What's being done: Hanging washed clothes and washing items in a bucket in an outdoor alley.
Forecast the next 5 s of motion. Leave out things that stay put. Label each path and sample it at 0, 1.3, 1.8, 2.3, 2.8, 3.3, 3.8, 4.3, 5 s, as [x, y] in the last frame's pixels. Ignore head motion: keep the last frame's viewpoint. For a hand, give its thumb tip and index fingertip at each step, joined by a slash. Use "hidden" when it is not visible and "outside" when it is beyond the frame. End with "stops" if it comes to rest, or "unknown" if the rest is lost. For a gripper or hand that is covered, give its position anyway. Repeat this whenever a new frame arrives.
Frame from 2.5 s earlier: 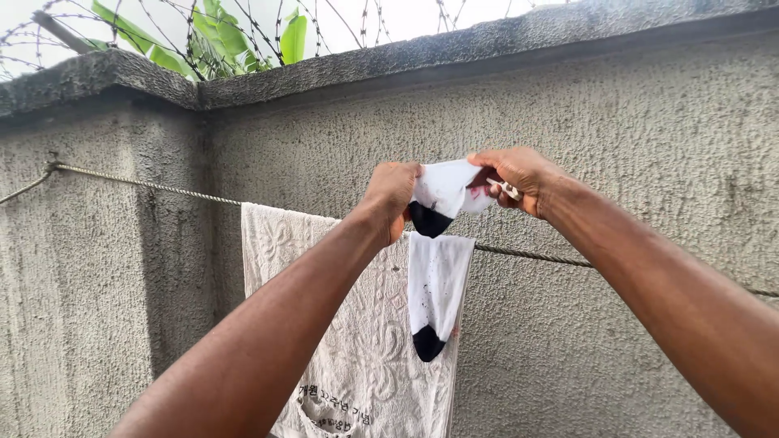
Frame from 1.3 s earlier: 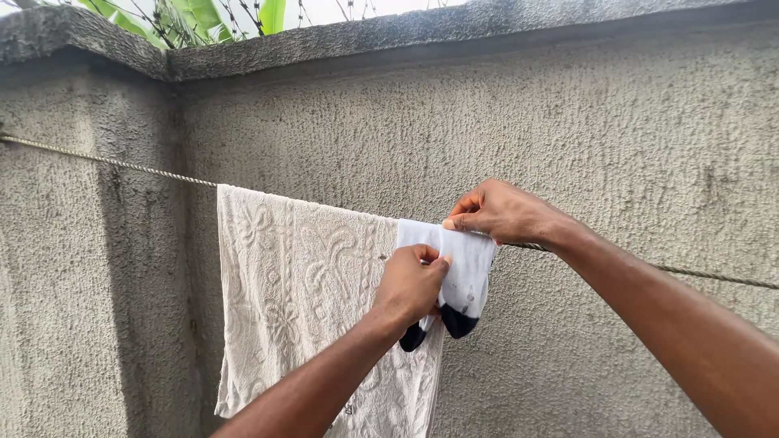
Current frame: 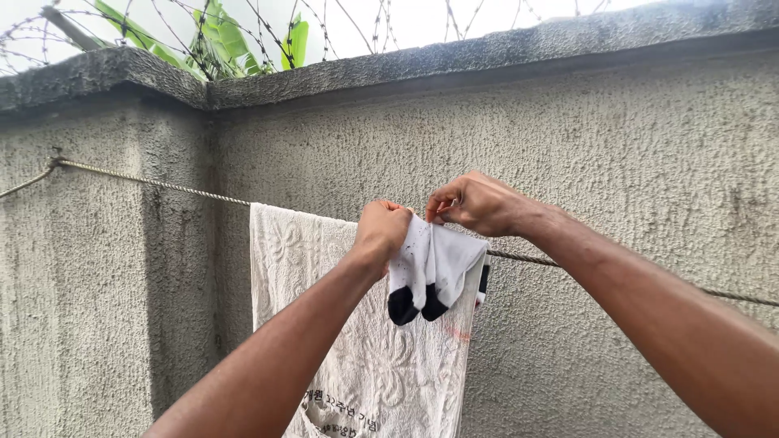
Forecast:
white sock with black toe: [450, 265] [436, 252] stops
white sock with black toe: [408, 270] [376, 276] [375, 282] [383, 290] [391, 294] [393, 298] [379, 245] stops
cream clothespin: hidden [422, 193] [423, 205] [417, 210] [418, 227] [418, 232] [425, 214] stops
left hand: [409, 212]/[411, 220] [397, 226]/[392, 218] [393, 234]/[387, 238] [389, 242]/[384, 229] [395, 245]/[393, 228] [397, 248]/[396, 231] [416, 254]/[414, 223] [426, 270]/[419, 221] outside
right hand: [438, 218]/[429, 221] [404, 190]/[404, 187] [406, 211]/[408, 206] [399, 212]/[402, 203] [407, 219]/[407, 213] [402, 234]/[408, 217] [484, 263]/[490, 242] [571, 279]/[572, 247] outside

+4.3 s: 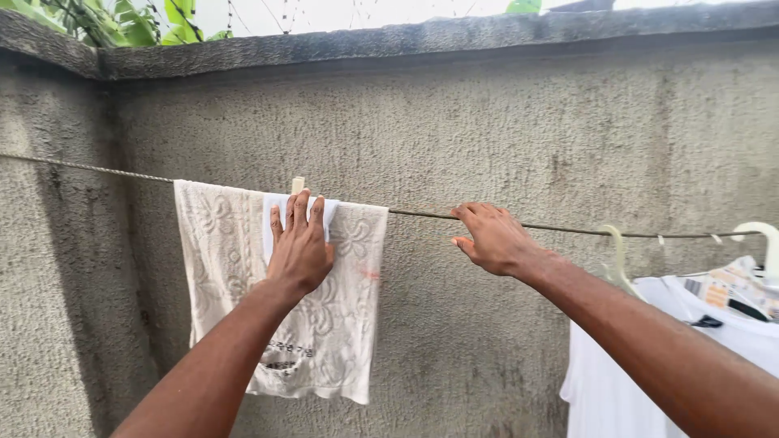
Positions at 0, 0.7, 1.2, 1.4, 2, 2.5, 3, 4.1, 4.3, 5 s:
left hand: [323, 243]/[312, 194] [654, 288]/[654, 255] outside outside unknown
right hand: [454, 241]/[455, 211] [778, 272]/[772, 250] outside outside unknown

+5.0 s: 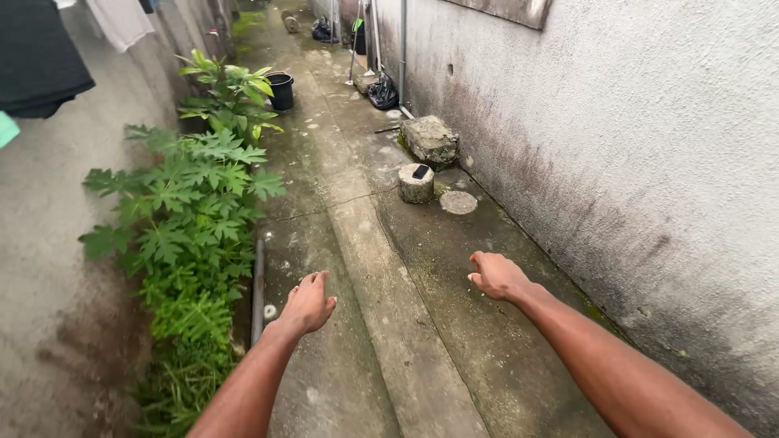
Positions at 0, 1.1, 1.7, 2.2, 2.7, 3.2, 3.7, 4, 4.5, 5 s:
left hand: [332, 300]/[322, 271] [360, 193]/[353, 178] [351, 170]/[347, 158] [344, 154]/[339, 144] [337, 140]/[333, 131] [323, 121]/[317, 112] [320, 95]/[315, 88] [313, 94]/[308, 87] [307, 86]/[303, 82] [295, 85]/[291, 81]
right hand: [470, 279]/[475, 262] [428, 177]/[430, 171] [415, 159]/[418, 154] [397, 137]/[398, 133] [384, 127]/[384, 123] [375, 109]/[376, 105] [354, 83]/[354, 80] [347, 83]/[347, 81] [335, 76]/[334, 75] [324, 74]/[324, 73]

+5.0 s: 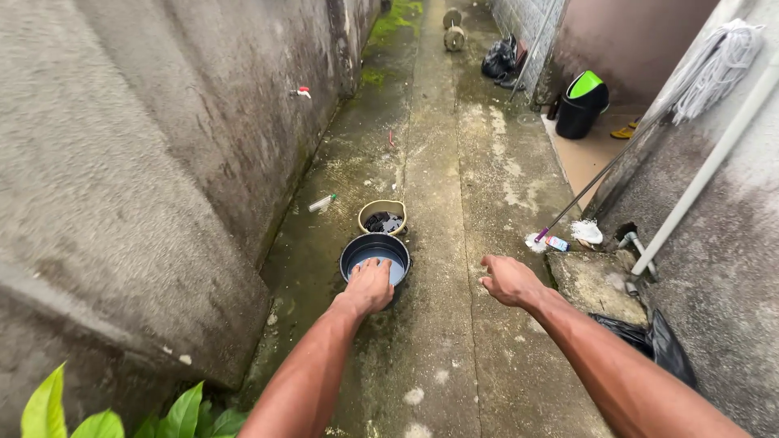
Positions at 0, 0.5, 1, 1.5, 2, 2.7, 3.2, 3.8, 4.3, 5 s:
black garment: [381, 223] [381, 223] [381, 223] [381, 223] [381, 223] [381, 223] [349, 177] [357, 164] [363, 169] [364, 175]
left hand: [388, 288]/[387, 264] [392, 278]/[388, 254] [383, 260]/[378, 248] [369, 241]/[359, 230] [375, 231]/[360, 229] [378, 237]/[365, 243] [384, 226]/[377, 235] [390, 220]/[360, 229] [385, 234]/[373, 236] [386, 226]/[380, 232]
right hand: [482, 280]/[485, 265] [468, 263]/[465, 252] [440, 239]/[438, 230] [416, 219]/[411, 214] [397, 209]/[392, 207] [379, 236]/[375, 234] [369, 239]/[359, 232] [381, 196]/[374, 197] [382, 190]/[377, 196] [387, 233]/[376, 230]

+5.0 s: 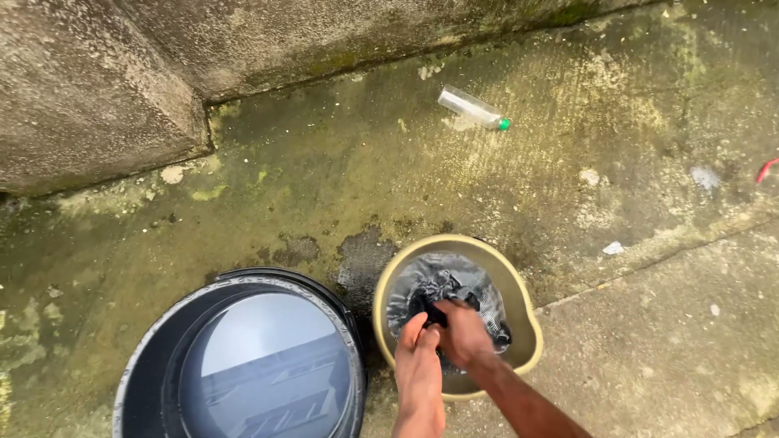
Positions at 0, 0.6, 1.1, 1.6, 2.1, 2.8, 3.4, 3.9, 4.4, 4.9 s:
black garment: [441, 310] [578, 347] [462, 281] [402, 338] [440, 364] [445, 360] [468, 379] [467, 339] [433, 369] [392, 341]
left hand: [436, 333]/[430, 319] [444, 305]/[479, 306] [393, 310]/[449, 300] [396, 318]/[412, 321] [441, 338]/[482, 351] [458, 357]/[440, 344] [500, 381]/[494, 364] [469, 343]/[470, 322] [459, 403]/[444, 387] [366, 319]/[370, 316]
right hand: [440, 327]/[439, 301] [641, 357]/[622, 297] [510, 248]/[495, 230] [463, 340]/[454, 319] [471, 290]/[436, 280] [431, 316]/[443, 289] [513, 346]/[478, 335] [494, 370]/[502, 364] unknown

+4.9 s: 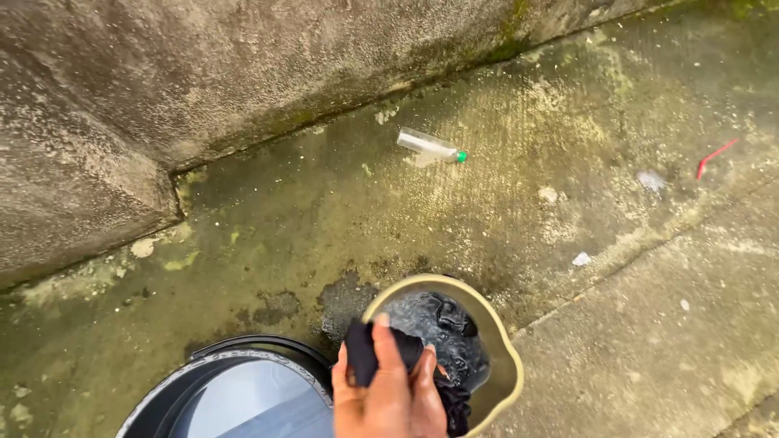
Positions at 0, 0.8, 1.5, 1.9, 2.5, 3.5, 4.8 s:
black garment: [389, 355] [518, 352] [411, 321] [374, 327] [393, 347] [434, 356] hidden
left hand: [350, 335]/[353, 332] [504, 373]/[519, 354] [458, 371]/[445, 364] [395, 346]/[406, 333] [435, 340]/[418, 333] [481, 358]/[461, 343] unknown
right hand: [421, 340]/[377, 327] [538, 300]/[485, 277] [405, 328]/[412, 306] [400, 346]/[414, 304] [446, 327]/[439, 322] [491, 330]/[477, 345] unknown

